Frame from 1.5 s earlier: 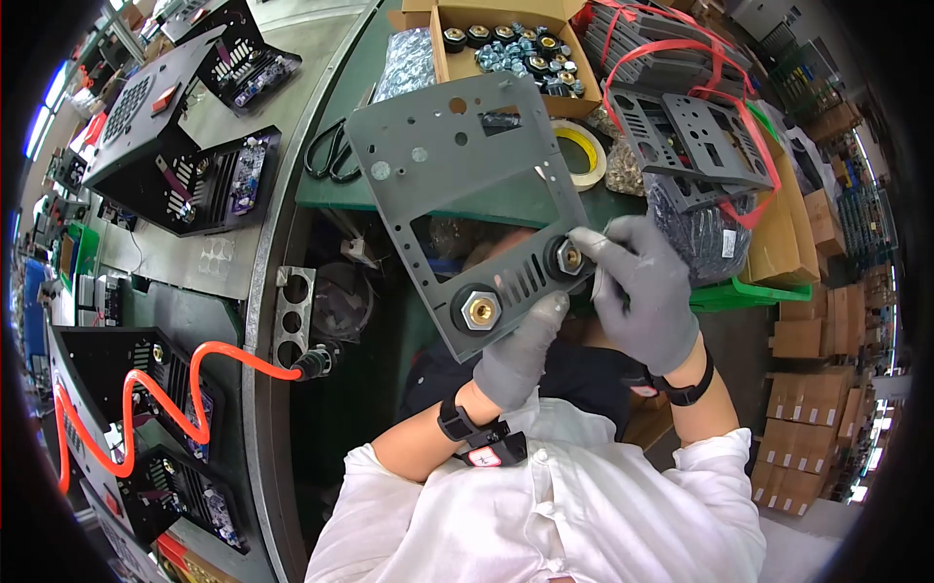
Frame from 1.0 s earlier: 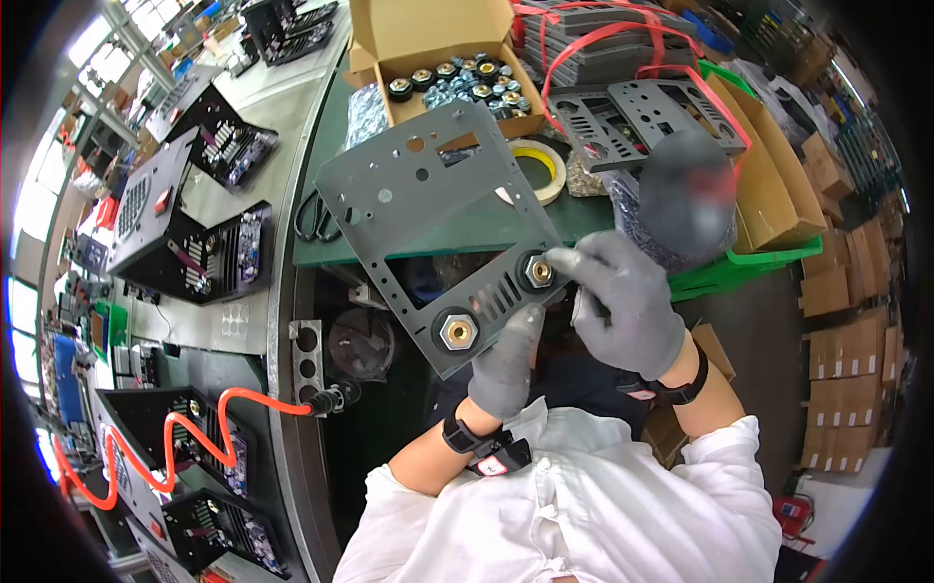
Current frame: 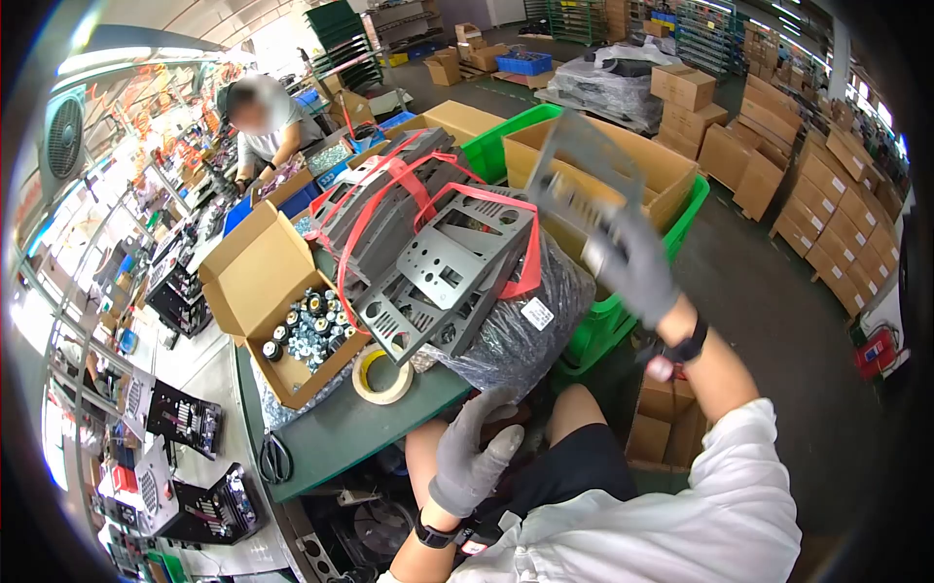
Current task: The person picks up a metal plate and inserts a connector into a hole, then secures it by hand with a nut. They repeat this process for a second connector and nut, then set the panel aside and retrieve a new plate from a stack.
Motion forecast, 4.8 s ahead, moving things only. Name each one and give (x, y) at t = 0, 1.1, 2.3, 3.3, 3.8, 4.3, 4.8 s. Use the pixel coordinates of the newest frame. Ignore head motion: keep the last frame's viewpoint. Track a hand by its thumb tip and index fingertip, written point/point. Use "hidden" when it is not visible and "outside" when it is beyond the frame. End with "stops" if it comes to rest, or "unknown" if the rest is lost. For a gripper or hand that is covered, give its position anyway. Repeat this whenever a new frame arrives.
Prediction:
gray perforated metal plate: hidden (318, 393) (298, 487) (285, 493) (294, 468) (283, 480) (283, 480)
gray perforated metal plate: hidden (391, 297) (407, 422) (456, 256) (447, 272) stops
left hand: (520, 434)/(504, 394) (401, 471)/(380, 435) (314, 519)/(322, 512) (352, 511)/(354, 499) (336, 483)/(354, 476) (323, 500)/(333, 485) (316, 506)/(318, 491)
right hand: (589, 249)/(593, 207) (400, 319)/(390, 288) (455, 467)/(407, 427) (508, 282)/(466, 275) (315, 361)/(326, 333) (329, 357)/(335, 327) (340, 424)/(318, 408)

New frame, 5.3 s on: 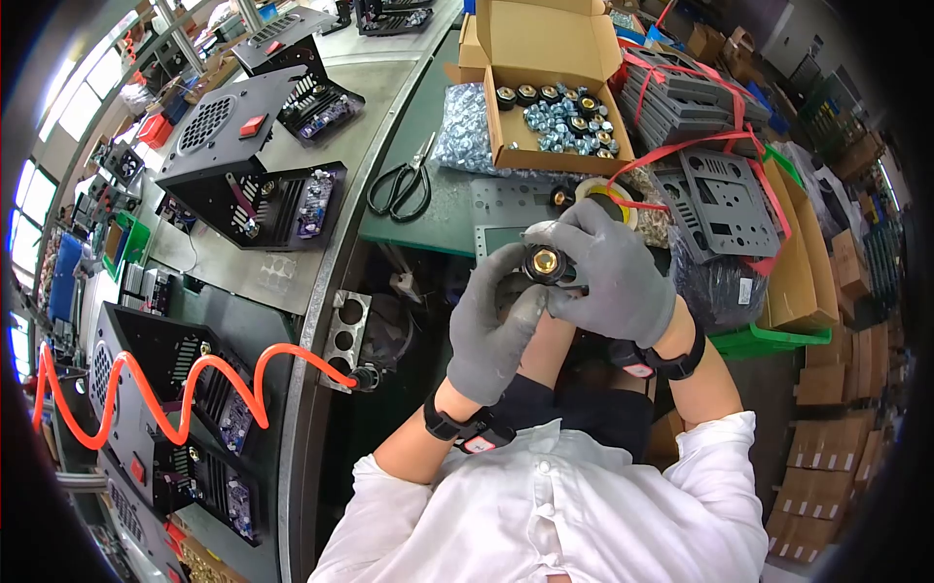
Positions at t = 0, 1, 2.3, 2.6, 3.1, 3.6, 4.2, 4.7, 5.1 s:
black and brass connector: (546, 264) (554, 272) (498, 237) (496, 242) (519, 248) (514, 252) (509, 269) (476, 294) (476, 297)
silver hex nut: (544, 261) hidden (504, 232) (502, 238) (527, 241) (522, 247) (517, 260) (485, 284) (493, 282)
left hand: (536, 294)/(516, 246) (555, 301)/(542, 263) (464, 240)/(502, 226) (464, 244)/(500, 231) (477, 248)/(512, 234) (475, 256)/(512, 244) (476, 270)/(510, 262) (451, 295)/(480, 289) (447, 298)/(473, 293)
right hand: (552, 285)/(537, 237) (587, 237)/(566, 239) (557, 219)/(571, 171) (542, 235)/(562, 187) (538, 251)/(550, 201) (548, 253)/(554, 220) (514, 289)/(524, 263) (492, 310)/(495, 280) (495, 304)/(500, 272)

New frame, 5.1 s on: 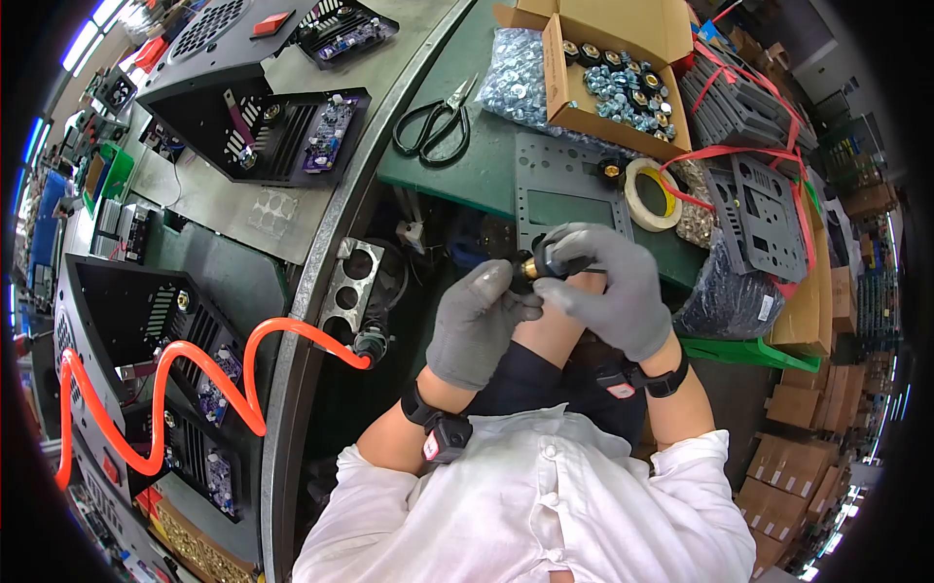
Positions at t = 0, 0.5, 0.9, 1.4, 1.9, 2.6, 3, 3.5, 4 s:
black and brass connector: (524, 271) (549, 245) (551, 248) (548, 251) (555, 257) (548, 254) (550, 253) stops
silver hex nut: (553, 259) (576, 228) (565, 236) (550, 246) (560, 253) hidden hidden (559, 248) (556, 243)
left hand: (490, 268)/(519, 264) (516, 247)/(548, 238) (520, 255)/(550, 243) (516, 254)/(547, 245) (527, 259)/(558, 251) (520, 258)/(549, 250) (518, 257)/(553, 253) (518, 255)/(550, 245) (516, 249)/(548, 236)
right hand: (552, 285)/(564, 249) (572, 244)/(578, 231) (559, 261)/(569, 239) (564, 263)/(554, 239) (561, 234)/(579, 235) (569, 261)/(549, 235) (579, 267)/(547, 250) (584, 236)/(578, 218) (607, 251)/(587, 233)

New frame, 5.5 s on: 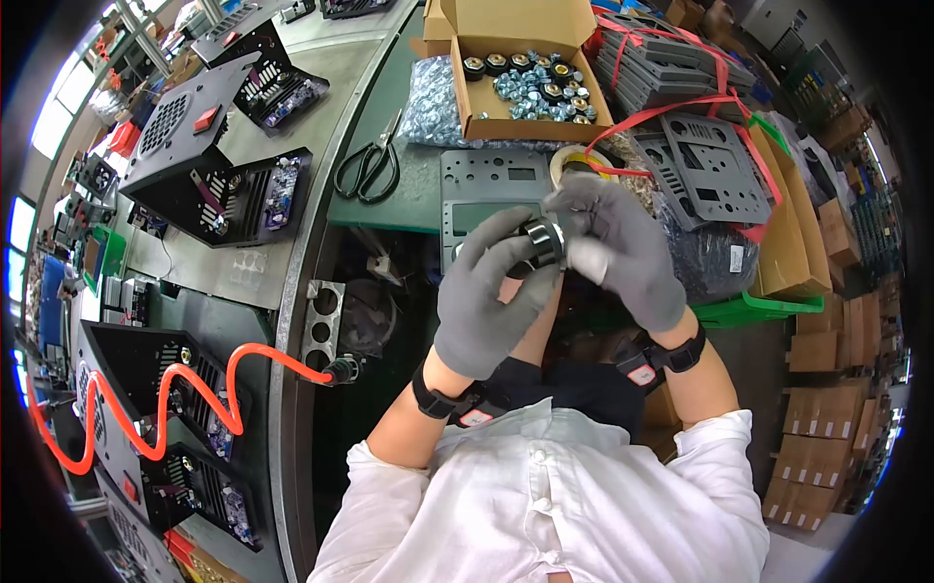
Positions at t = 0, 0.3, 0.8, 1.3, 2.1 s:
black and brass connector: (541, 242) (572, 253) (553, 220) (538, 216) (545, 250)
left hand: (548, 273)/(535, 241) (571, 277)/(560, 254) (503, 223)/(542, 215) (493, 223)/(535, 212) (509, 249)/(546, 242)
right hand: (578, 234)/(559, 197) (577, 213)/(568, 226) (571, 217)/(585, 163) (576, 217)/(584, 181) (570, 259)/(562, 238)

